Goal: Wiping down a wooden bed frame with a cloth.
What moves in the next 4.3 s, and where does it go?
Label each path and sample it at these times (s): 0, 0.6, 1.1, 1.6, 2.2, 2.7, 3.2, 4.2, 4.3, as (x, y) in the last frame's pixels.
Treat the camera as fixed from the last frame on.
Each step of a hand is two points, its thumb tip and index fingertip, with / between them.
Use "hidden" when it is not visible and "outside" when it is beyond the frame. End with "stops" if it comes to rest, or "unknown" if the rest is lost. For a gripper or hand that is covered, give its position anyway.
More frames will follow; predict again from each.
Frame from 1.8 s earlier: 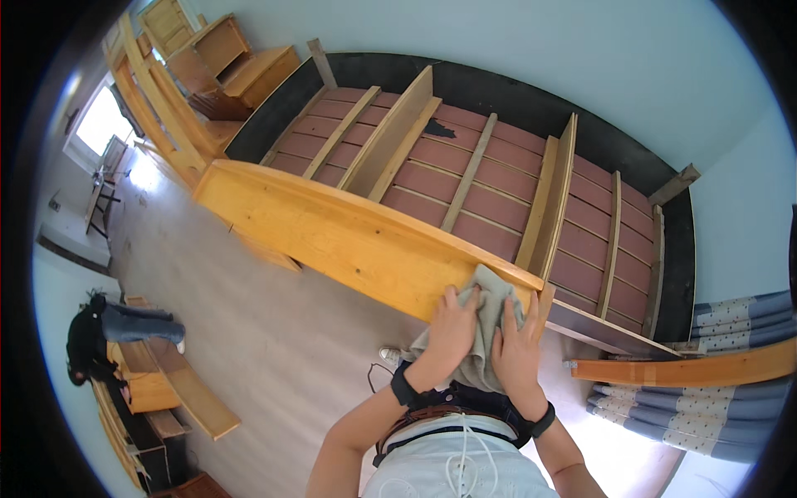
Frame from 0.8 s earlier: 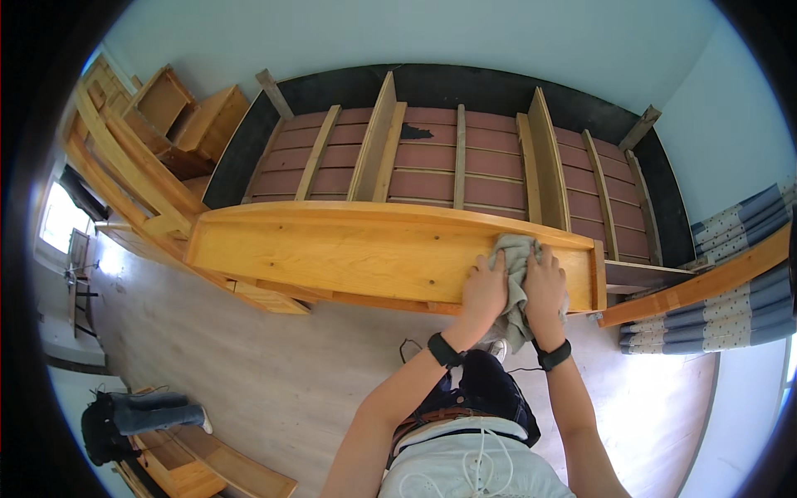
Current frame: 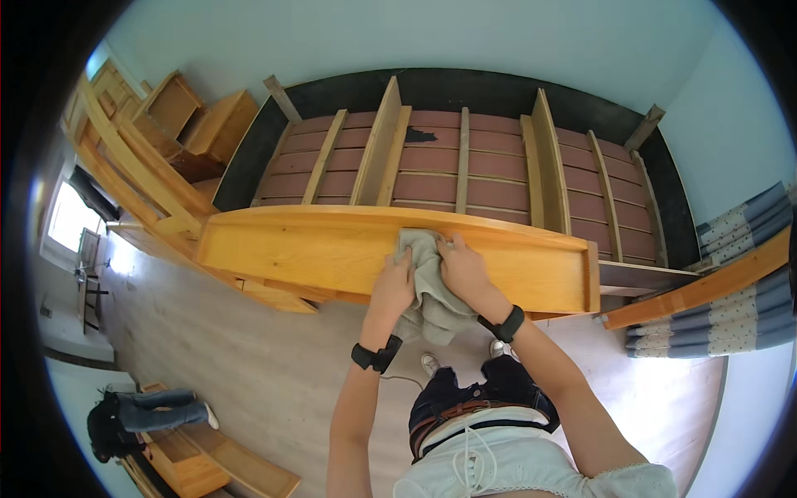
grey-green cleaning cloth: (430, 286) (570, 294) (554, 295) (509, 290) (430, 276) (374, 273) (326, 272) (245, 264) (241, 264)
left hand: (414, 268)/(408, 249) (556, 275)/(550, 266) (547, 282)/(541, 267) (500, 274)/(496, 259) (419, 261)/(417, 248) (365, 257)/(362, 245) (321, 258)/(323, 245) (244, 253)/(248, 243) (240, 253)/(243, 243)
right hand: (447, 260)/(441, 244) (590, 280)/(586, 261) (565, 289)/(565, 272) (520, 283)/(519, 264) (441, 266)/(440, 245) (379, 260)/(377, 240) (335, 262)/(337, 248) (251, 255)/(254, 244) (247, 254)/(250, 243)

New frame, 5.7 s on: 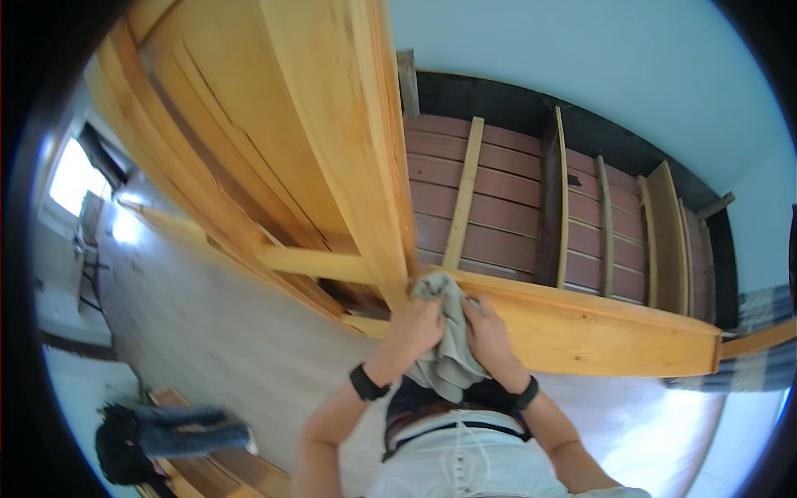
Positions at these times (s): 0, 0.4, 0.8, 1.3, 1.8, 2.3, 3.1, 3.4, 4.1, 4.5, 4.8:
grey-green cleaning cloth: (450, 336) (456, 335) (460, 334) (525, 345) (503, 348) (428, 337) (453, 336) (467, 342) (577, 357) (585, 361) (549, 356)
left hand: (441, 316)/(435, 304) (441, 315)/(435, 299) (438, 316)/(434, 303) (507, 329)/(504, 321) (495, 336)/(488, 320) (422, 325)/(418, 307) (477, 320)/(446, 311) (494, 321)/(459, 310) (595, 338)/(573, 330) (605, 346)/(589, 337) (558, 346)/(546, 329)
right hand: (471, 325)/(463, 303) (470, 320)/(463, 298) (475, 323)/(467, 302) (542, 337)/(535, 314) (522, 340)/(516, 314) (450, 328)/(444, 300) (470, 322)/(464, 299) (487, 327)/(480, 305) (588, 344)/(585, 332) (596, 377)/(603, 345) (551, 379)/(562, 334)

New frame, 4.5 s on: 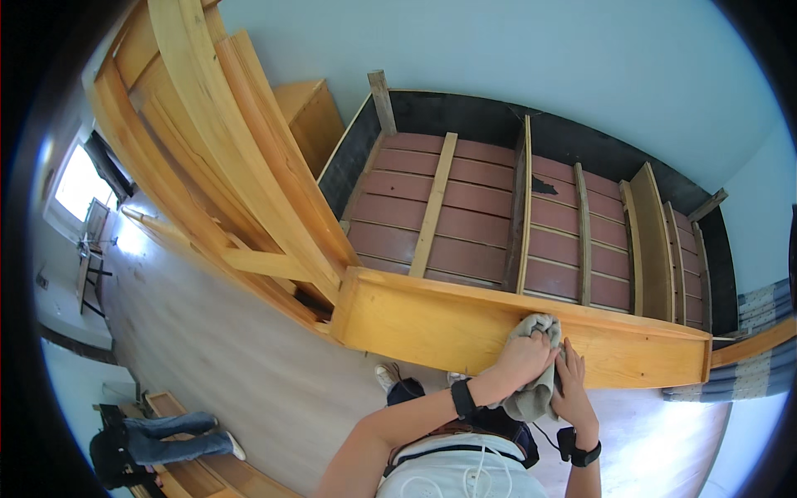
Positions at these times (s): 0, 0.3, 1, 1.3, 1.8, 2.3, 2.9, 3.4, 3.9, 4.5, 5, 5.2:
grey-green cleaning cloth: (534, 367) (486, 360) (383, 329) (388, 334) (454, 347) (522, 360) (438, 348) (387, 332) (412, 334) (493, 352) (459, 345) (399, 326)
left hand: (557, 351)/(540, 342) (494, 349)/(486, 332) (369, 320)/(365, 299) (378, 325)/(370, 300) (444, 335)/(434, 309) (513, 347)/(506, 322) (427, 341)/(422, 324) (370, 312)/(368, 294) (397, 322)/(388, 297) (483, 342)/(469, 313) (441, 337)/(439, 309) (379, 321)/(373, 295)
right hand: (548, 385)/(555, 350) (490, 384)/(500, 337) (391, 343)/(405, 305) (401, 345)/(406, 314) (472, 358)/(474, 325) (539, 374)/(544, 346) (437, 370)/(451, 322) (392, 348)/(406, 306) (430, 350)/(432, 315) (508, 371)/(515, 336) (454, 391)/(481, 328) (401, 370)/(416, 310)

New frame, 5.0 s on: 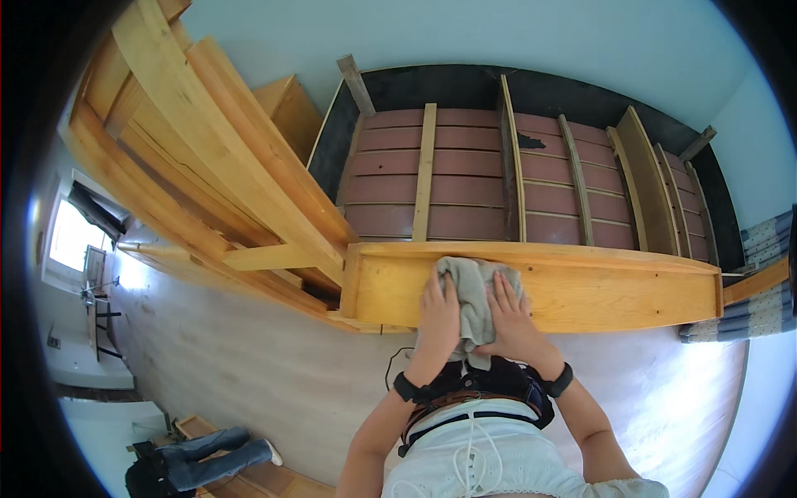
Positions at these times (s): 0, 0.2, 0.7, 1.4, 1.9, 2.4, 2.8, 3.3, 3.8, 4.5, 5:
grey-green cleaning cloth: (473, 306) (411, 297) (407, 300) (527, 313) (626, 310) (676, 311) (688, 312) (698, 305) (690, 302) (655, 306) (612, 313)
left hand: (454, 301)/(447, 273) (391, 295)/(380, 271) (392, 290)/(387, 269) (511, 290)/(501, 272) (618, 291)/(608, 272) (672, 299)/(666, 281) (684, 305)/(681, 286) (692, 303)/(689, 284) (686, 304)/(685, 283) (647, 305)/(645, 286) (602, 326)/(589, 311)
right hand: (475, 353)/(492, 286) (420, 341)/(425, 278) (416, 337)/(420, 280) (531, 341)/(543, 288) (629, 333)/(641, 292) (674, 336)/(688, 298) (686, 339)/(699, 302) (701, 329)/(705, 300) (690, 330)/(699, 287) (660, 333)/(665, 280) (620, 335)/(621, 278)

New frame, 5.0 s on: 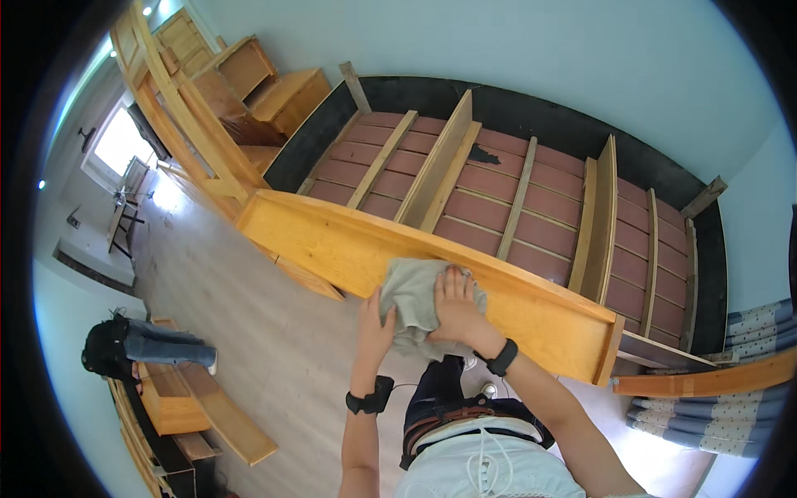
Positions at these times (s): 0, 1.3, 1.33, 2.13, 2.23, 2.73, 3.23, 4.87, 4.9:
grey-green cleaning cloth: (417, 305) (557, 355) (553, 353) (426, 301) (405, 294) (316, 261) (386, 277) (505, 326) (502, 323)
left hand: (393, 309)/(381, 287) (540, 356)/(533, 337) (535, 355)/(526, 336) (402, 300)/(391, 290) (381, 292)/(371, 283) (302, 265)/(294, 255) (381, 286)/(370, 256) (480, 339)/(481, 318) (474, 337)/(474, 315)
right hand: (430, 337)/(443, 274) (548, 404)/(583, 347) (543, 400)/(578, 344) (426, 337)/(453, 278) (404, 328)/(429, 269) (320, 289)/(332, 238) (385, 312)/(404, 261) (509, 369)/(530, 304) (503, 367)/(524, 301)

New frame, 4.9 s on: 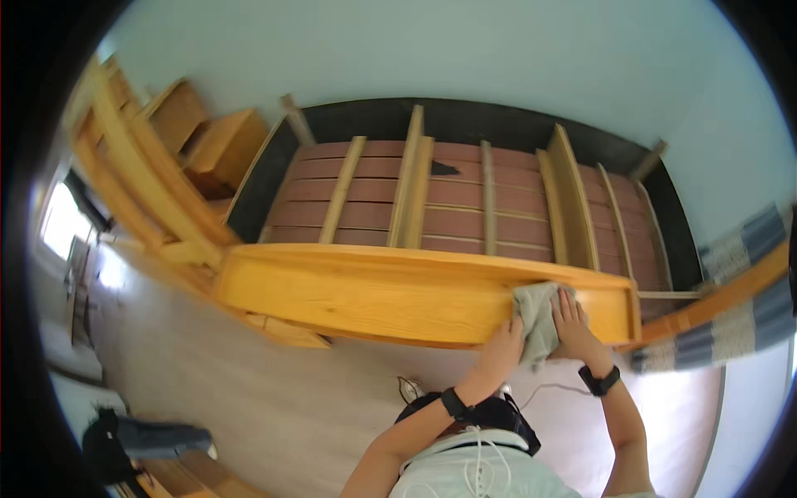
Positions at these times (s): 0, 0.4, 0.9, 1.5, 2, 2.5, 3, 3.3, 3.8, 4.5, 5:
grey-green cleaning cloth: (539, 320) (436, 316) (359, 306) (494, 314) (593, 315) (488, 314) (338, 305) (336, 305) (413, 320) (535, 326) (566, 318)
left hand: (519, 340)/(514, 321) (417, 335)/(406, 320) (349, 324)/(331, 309) (481, 326)/(473, 311) (583, 320)/(580, 301) (464, 306)/(456, 288) (313, 306)/(299, 296) (317, 311)/(306, 298) (402, 319)/(393, 311) (536, 320)/(520, 300) (547, 314)/(534, 294)
right hand: (547, 358)/(552, 295) (461, 351)/(450, 284) (378, 339)/(363, 281) (499, 353)/(506, 300) (593, 354)/(611, 302) (493, 349)/(510, 281) (355, 334)/(348, 276) (360, 336)/(349, 286) (434, 351)/(428, 297) (596, 361)/(605, 309) (672, 465)/(687, 484)

